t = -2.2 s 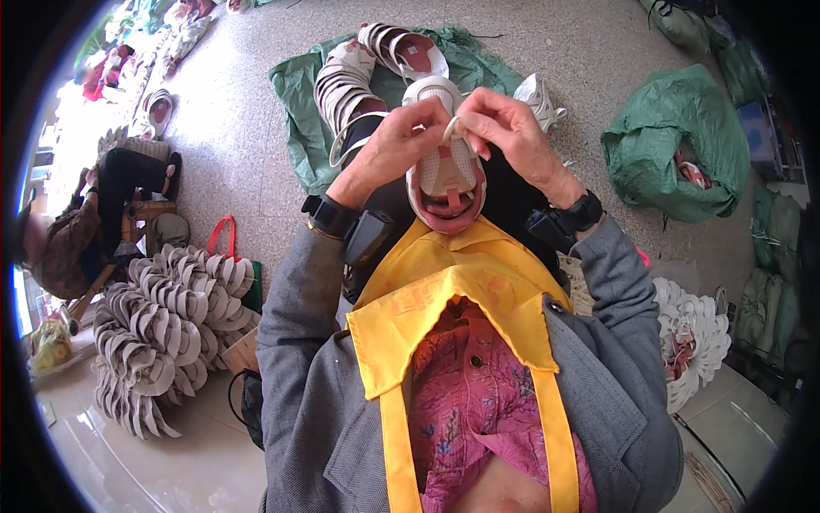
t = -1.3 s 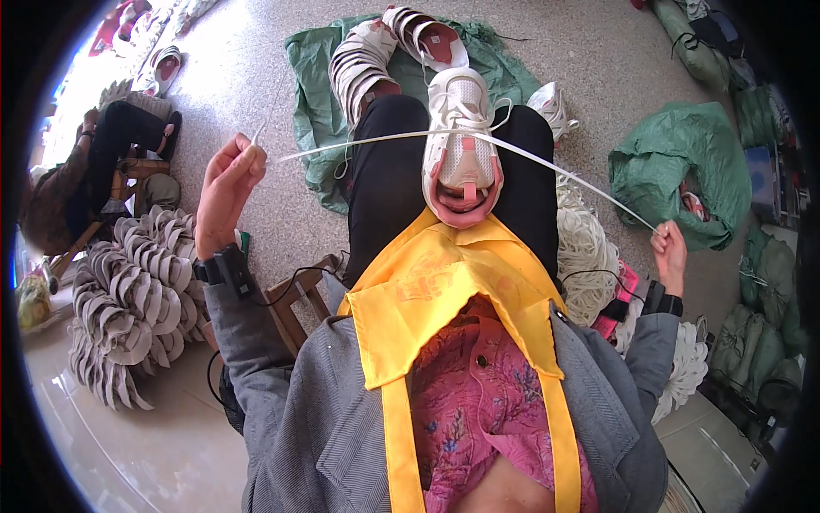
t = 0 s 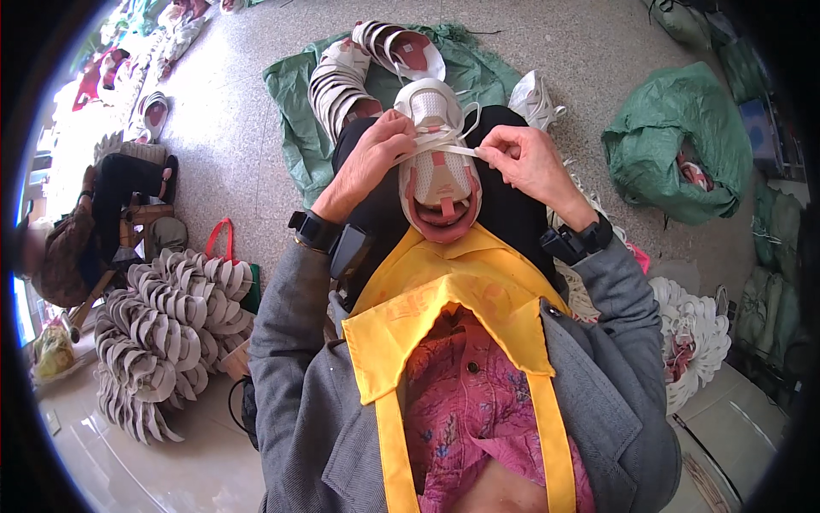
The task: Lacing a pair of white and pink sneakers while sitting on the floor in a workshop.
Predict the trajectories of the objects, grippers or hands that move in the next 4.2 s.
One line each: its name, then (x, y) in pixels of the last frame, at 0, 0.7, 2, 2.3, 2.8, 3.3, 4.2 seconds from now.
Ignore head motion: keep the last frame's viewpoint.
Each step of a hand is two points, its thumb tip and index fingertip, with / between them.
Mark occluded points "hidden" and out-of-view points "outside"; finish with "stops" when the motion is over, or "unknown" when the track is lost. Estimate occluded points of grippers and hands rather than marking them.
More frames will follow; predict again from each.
left hand: (413, 151)/(408, 149) (422, 156)/(406, 150) (245, 223)/(234, 225) (306, 195)/(299, 186) (386, 161)/(383, 158) (298, 196)/(293, 192) (175, 232)/(173, 234)
right hand: (482, 151)/(486, 154) (470, 137)/(469, 124) (461, 147)/(459, 128) (481, 163)/(479, 144) (495, 151)/(496, 146) (597, 167)/(597, 162) (665, 186)/(664, 182)

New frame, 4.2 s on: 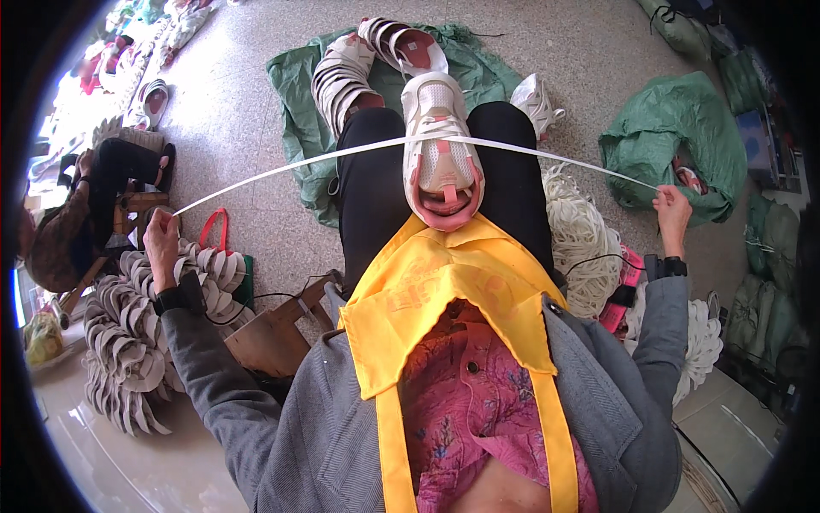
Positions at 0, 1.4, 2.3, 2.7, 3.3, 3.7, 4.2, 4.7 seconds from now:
left hand: (171, 216)/(169, 219) (389, 181)/(382, 183) (396, 149)/(388, 149) (401, 132)/(393, 137) (407, 142)/(400, 140) (417, 145)/(413, 144) (413, 143)/(399, 147) (420, 157)/(404, 141)
right hand: (661, 190)/(660, 186) (478, 135)/(469, 127) (465, 136)/(473, 135) (468, 140)/(470, 132) (468, 138)/(471, 132) (467, 137)/(471, 132) (467, 137)/(471, 133) (476, 157)/(477, 141)

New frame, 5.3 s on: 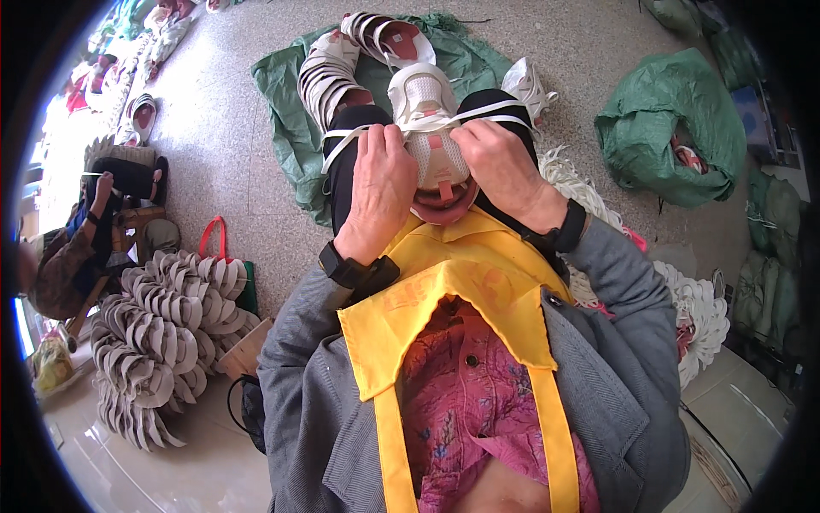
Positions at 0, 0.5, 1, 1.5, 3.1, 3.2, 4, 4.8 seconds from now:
white shoelace: (428, 123) (423, 120) (406, 125) (403, 129) (413, 124) (414, 124) (426, 115) (447, 109)
left hand: (403, 157)/(399, 138) (401, 148)/(397, 135) (397, 148)/(392, 138) (397, 145)/(395, 135) (397, 139)/(392, 132) (397, 138)/(392, 132) (414, 114)/(405, 111) (443, 111)/(453, 102)
right hand: (467, 147)/(459, 135) (461, 131)/(458, 117) (420, 142)/(421, 138) (412, 138)/(419, 138) (428, 134)/(432, 139) (429, 126)/(431, 131) (432, 78)/(427, 95) (448, 79)/(452, 93)

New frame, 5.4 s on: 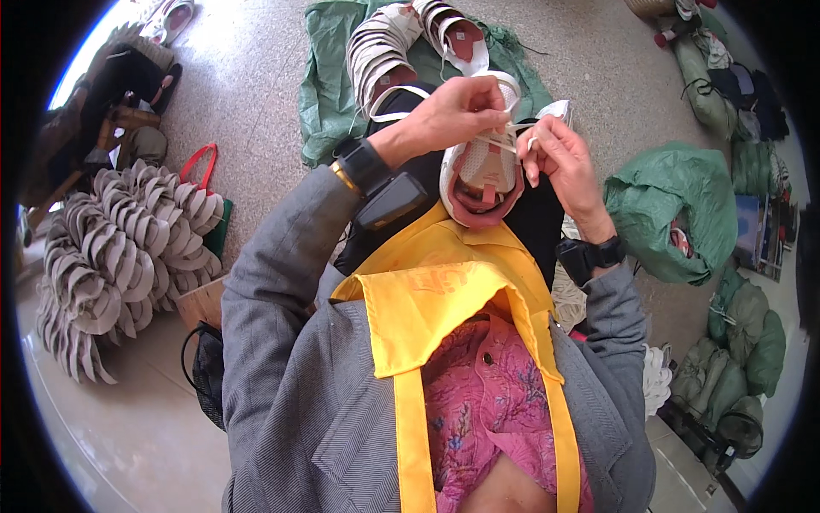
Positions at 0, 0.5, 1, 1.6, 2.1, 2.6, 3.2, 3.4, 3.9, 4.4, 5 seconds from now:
white shoelace: (502, 135) (484, 140) (481, 140) (481, 139) (481, 142) (490, 142) (494, 144) (493, 143) (480, 143) stops
left hand: (511, 117)/(496, 118) (256, 113)/(257, 124) (447, 112)/(431, 111) (451, 135)/(437, 131) (472, 145)/(462, 133) (462, 151)/(449, 147) (466, 147)/(454, 145) (461, 144)/(448, 133) (308, 139)/(294, 125) (429, 146)/(423, 128) (456, 123)/(442, 122)
right hand: (543, 122)/(538, 145) (649, 222)/(648, 232) (626, 215)/(622, 225) (620, 212)/(617, 221) (669, 260)/(667, 269) (562, 154)/(566, 134) (529, 156)/(535, 169) (531, 155)/(537, 164) (508, 156)/(510, 150) (506, 170)/(514, 172) (515, 169)/(522, 171)

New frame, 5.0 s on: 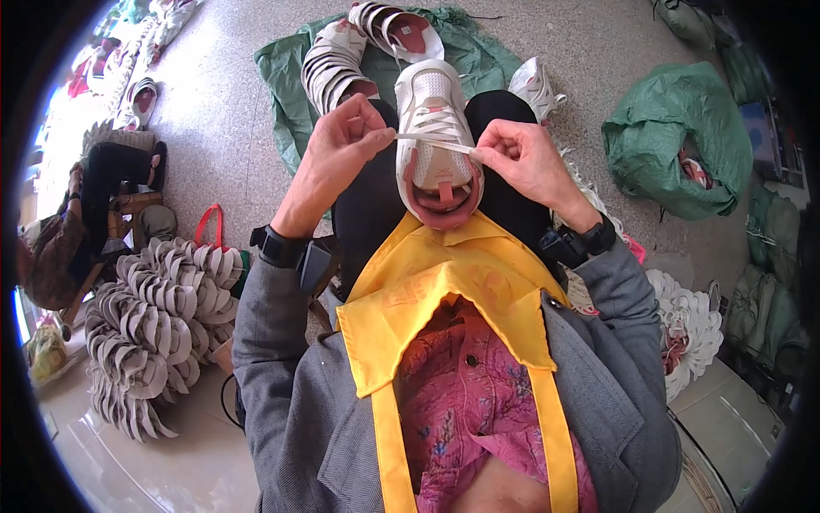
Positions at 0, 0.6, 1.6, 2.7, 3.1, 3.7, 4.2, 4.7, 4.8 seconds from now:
white shoelace: (433, 137) (434, 132) (441, 145) (417, 140) (416, 125) (407, 119) stops
left hand: (393, 132)/(380, 135) (395, 57)/(391, 51) (414, 137)/(407, 133) (371, 136)/(363, 131) (416, 160)/(418, 157) (423, 144)/(412, 144) (420, 138)/(413, 141) (428, 145)/(423, 148) (430, 141)/(423, 139)
right hand: (478, 153)/(487, 152) (492, 160)/(490, 155) (484, 160)/(481, 161) (464, 170)/(462, 168) (464, 166)/(461, 152) (454, 185)/(455, 181) stops

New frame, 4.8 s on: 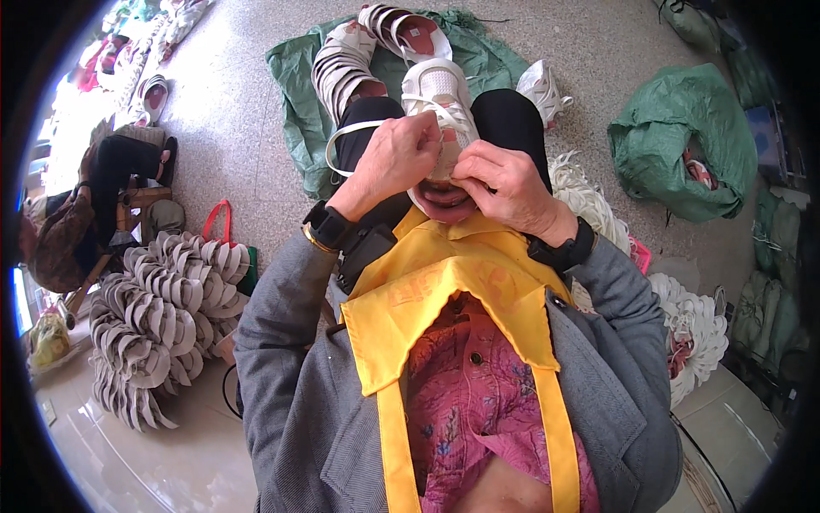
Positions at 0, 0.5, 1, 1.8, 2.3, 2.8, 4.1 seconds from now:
white shoelace: (416, 115) (415, 115) (414, 116) (417, 113) (425, 112) (430, 111) (477, 132)
left hand: (436, 137)/(429, 135) (437, 140)/(429, 142) (440, 136)/(434, 136) (452, 132)/(435, 133) (453, 133)/(428, 138) (441, 133)/(430, 132) (434, 116)/(432, 99)
right hand: (461, 181)/(464, 174) (464, 179)/(466, 175) (462, 179)/(463, 170) (470, 174)/(472, 169) (470, 132)/(473, 130) (466, 144)/(460, 130) (689, 151)/(685, 149)

